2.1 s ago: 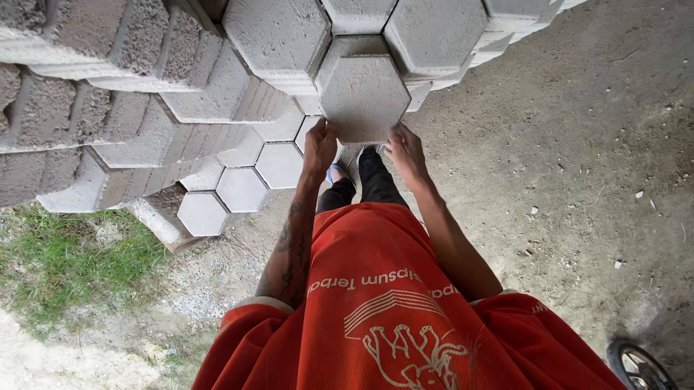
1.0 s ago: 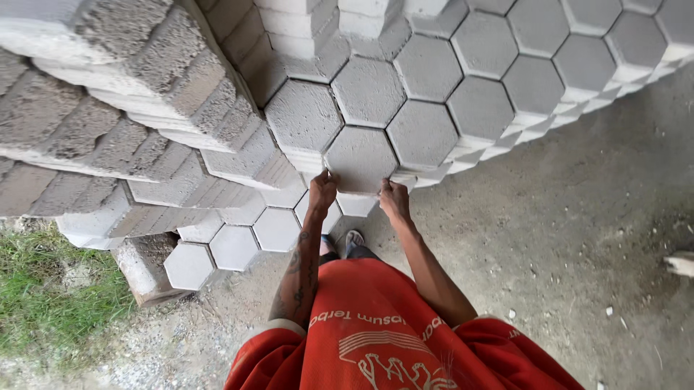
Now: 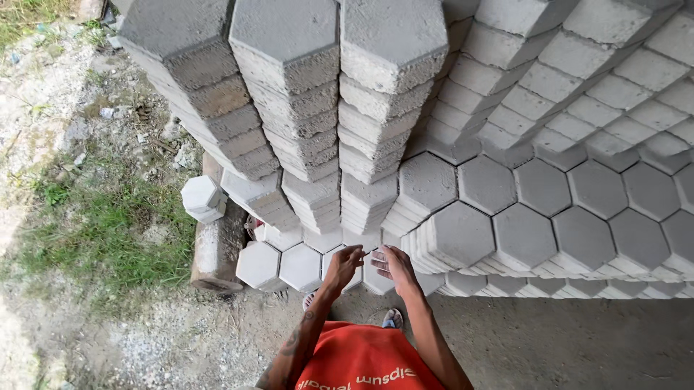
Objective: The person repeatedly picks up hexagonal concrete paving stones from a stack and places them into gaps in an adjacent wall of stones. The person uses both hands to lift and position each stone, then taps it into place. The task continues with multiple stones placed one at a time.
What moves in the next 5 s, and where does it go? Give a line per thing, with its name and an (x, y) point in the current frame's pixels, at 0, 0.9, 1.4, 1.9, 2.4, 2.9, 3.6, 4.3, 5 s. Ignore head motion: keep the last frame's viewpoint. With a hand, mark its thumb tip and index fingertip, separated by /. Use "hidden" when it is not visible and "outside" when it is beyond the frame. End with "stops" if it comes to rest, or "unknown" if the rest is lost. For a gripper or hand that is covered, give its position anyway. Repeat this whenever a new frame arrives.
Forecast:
gray hexagonal paving stone: (393, 24) (398, 36) (401, 63) (397, 64) (400, 70) (412, 95) (383, 266) (385, 246) (385, 240)
left hand: (360, 248)/(363, 247) (370, 82)/(349, 52) (374, 72)/(348, 69) (372, 72)/(348, 69) (375, 77)/(353, 69) (361, 102)/(353, 74) (364, 261)/(357, 249) (375, 239)/(370, 234) (370, 242)/(365, 247)
right hand: (383, 246)/(380, 246) (431, 36)/(444, 35) (409, 87)/(436, 91) (446, 19)/(452, 16) (453, 30)/(448, 21) (465, 108)/(484, 85) (405, 274)/(415, 273) (399, 256)/(407, 257) (397, 252)/(395, 253)

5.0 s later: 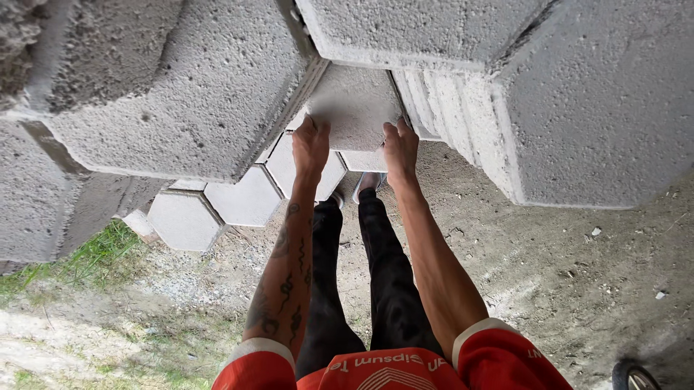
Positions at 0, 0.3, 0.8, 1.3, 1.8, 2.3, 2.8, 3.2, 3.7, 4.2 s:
left hand: (326, 124)/(323, 135) (328, 130)/(327, 135) (320, 197)/(316, 189) outside/(222, 328) unknown
right hand: (386, 127)/(383, 123) (389, 134)/(382, 135) (377, 205)/(378, 195) (362, 388)/(370, 312) unknown

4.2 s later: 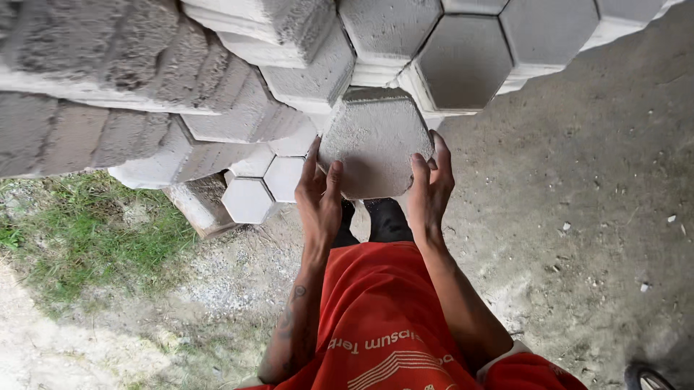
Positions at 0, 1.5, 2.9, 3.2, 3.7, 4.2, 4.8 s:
gray hexagonal paving stone: (374, 145) (364, 122) (364, 110) stops
left hand: (335, 164)/(315, 144) (346, 126)/(347, 125) (299, 148)/(308, 143) (253, 92)/(231, 57) (227, 43)/(175, 24) (227, 39)/(189, 41) (222, 47)/(189, 28)
right hand: (418, 156)/(433, 131) (389, 118)/(386, 121) (367, 92)/(358, 82) outside (306, 10)/outside outside outside

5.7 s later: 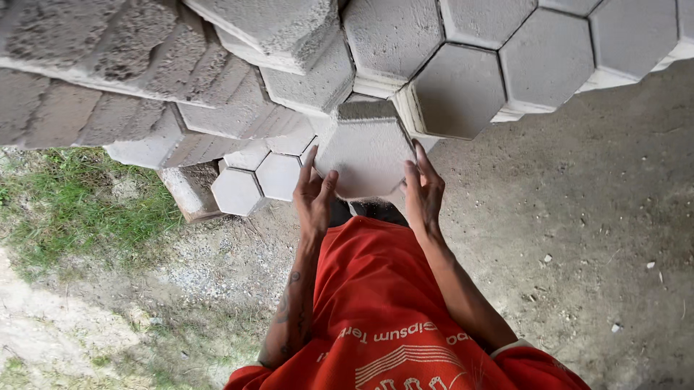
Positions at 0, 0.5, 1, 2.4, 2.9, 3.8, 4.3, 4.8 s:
gray hexagonal paving stone: (367, 154) (367, 145) (364, 135) (364, 121) stops
gray hexagonal paving stone: outside outside outside outside (213, 40) (235, 37) (247, 32) (279, 52)
left hand: (336, 172)/(314, 147) (350, 140)/(338, 129) (344, 138)/(341, 132) (291, 122)/(297, 108) (234, 90)/(212, 68) (226, 76)/(205, 70) (233, 76)/(223, 49) (256, 99)/(201, 52)
right hand: (406, 161)/(414, 140) (391, 143)/(400, 137) (389, 141)/(394, 139) outside (332, 45)/(332, 40) (341, 44)/(353, 59) outside (343, 33)/outside

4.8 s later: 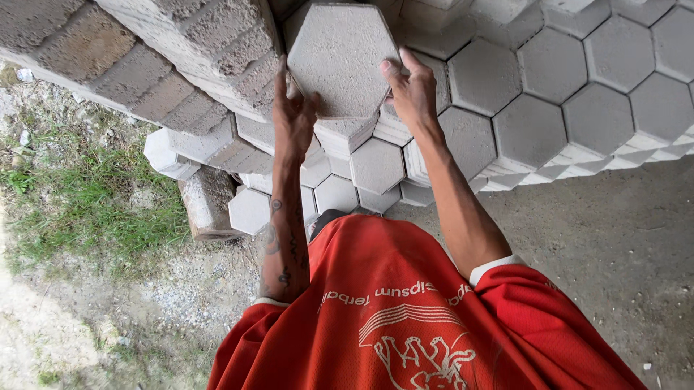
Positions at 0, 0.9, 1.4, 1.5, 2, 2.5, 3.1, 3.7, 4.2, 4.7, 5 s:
gray hexagonal paving stone: (342, 61) (384, 173) (381, 164) (381, 161) stops
gray hexagonal paving stone: hidden hidden hidden hidden (332, 45) (332, 45) (324, 40) (334, 62) (343, 79) (387, 162) (392, 184)
left hand: (315, 95)/(285, 58) (373, 181)/(356, 164) (364, 173)/(354, 160) (360, 174)/(358, 161) (360, 164)/(356, 158) (351, 180)/(349, 181) (318, 97)/(306, 91) (313, 95)/(298, 87) (305, 102)/(302, 93) (349, 174)/(344, 160) (368, 179)/(358, 171)
right hand: (383, 63)/(403, 48) (405, 183)/(413, 181) (399, 182)/(401, 183) (402, 176)/(402, 178) (403, 177)/(401, 179) (390, 180)/(399, 181) (361, 46)/(367, 41) (384, 33)/(396, 18) (379, 63)/(389, 47) (414, 178)/(430, 157) (410, 192)/(425, 183)

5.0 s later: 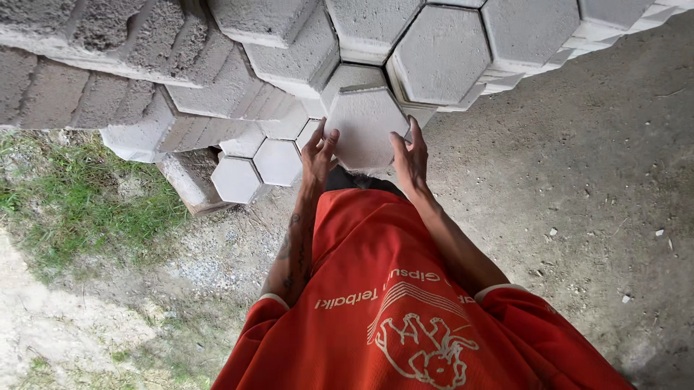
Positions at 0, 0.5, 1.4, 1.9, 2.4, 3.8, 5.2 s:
gray hexagonal paving stone: (367, 128) (360, 111) (355, 93) (359, 100) (352, 104) (359, 100) (325, 138)
left hand: (336, 129)/(324, 119) (335, 104)/(326, 98) (325, 103)/(324, 103) (330, 101)/(321, 102) (334, 135)/(328, 123) (333, 125)/(331, 128) (159, 143)/(183, 134)
right hand: (389, 133)/(406, 115) (385, 121)/(400, 111) (386, 110)/(389, 107) (376, 124)/(393, 118) (374, 126)/(393, 119) (385, 123)/(392, 118) (263, 153)/(264, 134)

